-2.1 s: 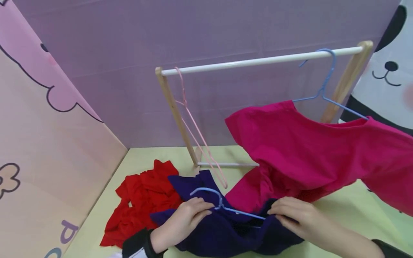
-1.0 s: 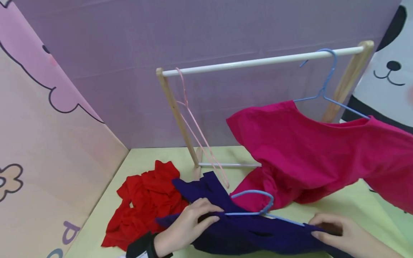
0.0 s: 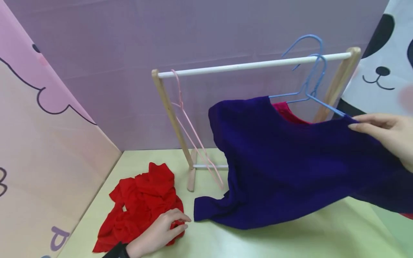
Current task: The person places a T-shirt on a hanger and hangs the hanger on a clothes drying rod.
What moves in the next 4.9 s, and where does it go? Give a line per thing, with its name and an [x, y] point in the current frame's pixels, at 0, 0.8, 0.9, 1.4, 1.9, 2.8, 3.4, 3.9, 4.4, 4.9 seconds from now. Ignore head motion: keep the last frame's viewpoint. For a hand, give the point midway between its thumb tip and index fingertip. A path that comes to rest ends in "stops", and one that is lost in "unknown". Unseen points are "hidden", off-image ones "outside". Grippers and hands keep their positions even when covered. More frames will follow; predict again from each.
blue wire hanger: [305, 92] [283, 102] stops
red T-shirt: [141, 204] [141, 204] [141, 204] [141, 204] [141, 204] [160, 197] [203, 203] [216, 222] [226, 217] [222, 214]
left hand: [191, 224] [184, 228] [182, 227] [166, 213] [163, 230] [166, 197] [205, 182] [233, 199] [230, 206] [215, 217]
right hand: [350, 124] [320, 126] [321, 127] [326, 128] [311, 195] [295, 220] [277, 213] [248, 208] [254, 206] [256, 204]

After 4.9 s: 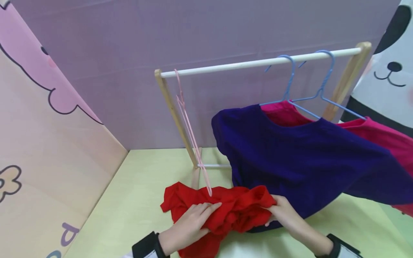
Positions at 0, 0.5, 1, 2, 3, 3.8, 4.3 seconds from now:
red T-shirt: [223, 214] [220, 215] [230, 214] [233, 223] [235, 226] [231, 215] [226, 222]
left hand: [217, 217] [206, 206] [193, 188] [209, 216] [225, 209] [193, 182] [198, 194]
right hand: [259, 205] [269, 203] [283, 188] [277, 195] [276, 212] [296, 196] [285, 213]

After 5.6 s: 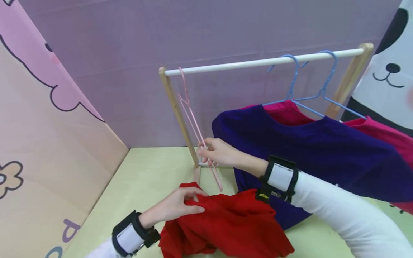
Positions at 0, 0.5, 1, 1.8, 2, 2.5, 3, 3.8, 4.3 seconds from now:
pink wire hanger: [194, 125] [194, 120] [202, 108] [256, 128] [269, 145] [296, 171] [304, 188] [277, 199] [250, 199]
left hand: [206, 203] [206, 216] [204, 217] [200, 200] [198, 195] [194, 189] [194, 190] [199, 210] [205, 207]
right hand: [200, 149] [215, 131] [229, 119] [292, 145] [305, 159] [336, 181] [348, 193] [318, 201] [290, 203]

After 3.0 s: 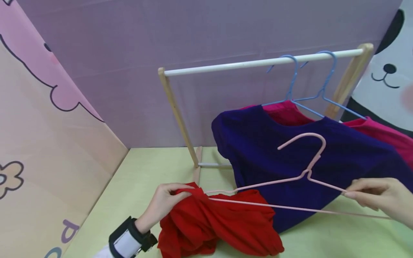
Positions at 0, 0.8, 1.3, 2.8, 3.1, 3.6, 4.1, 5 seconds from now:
pink wire hanger: [303, 188] [277, 199] [250, 200] [222, 188] [213, 180] [207, 181] [206, 190] [215, 193]
left hand: [193, 190] [199, 210] [205, 207] [211, 193] [205, 186] [199, 186] [200, 194] [207, 194]
right hand: [347, 194] [317, 201] [290, 204] [231, 221] [244, 226] [285, 223] [305, 208] [264, 197]

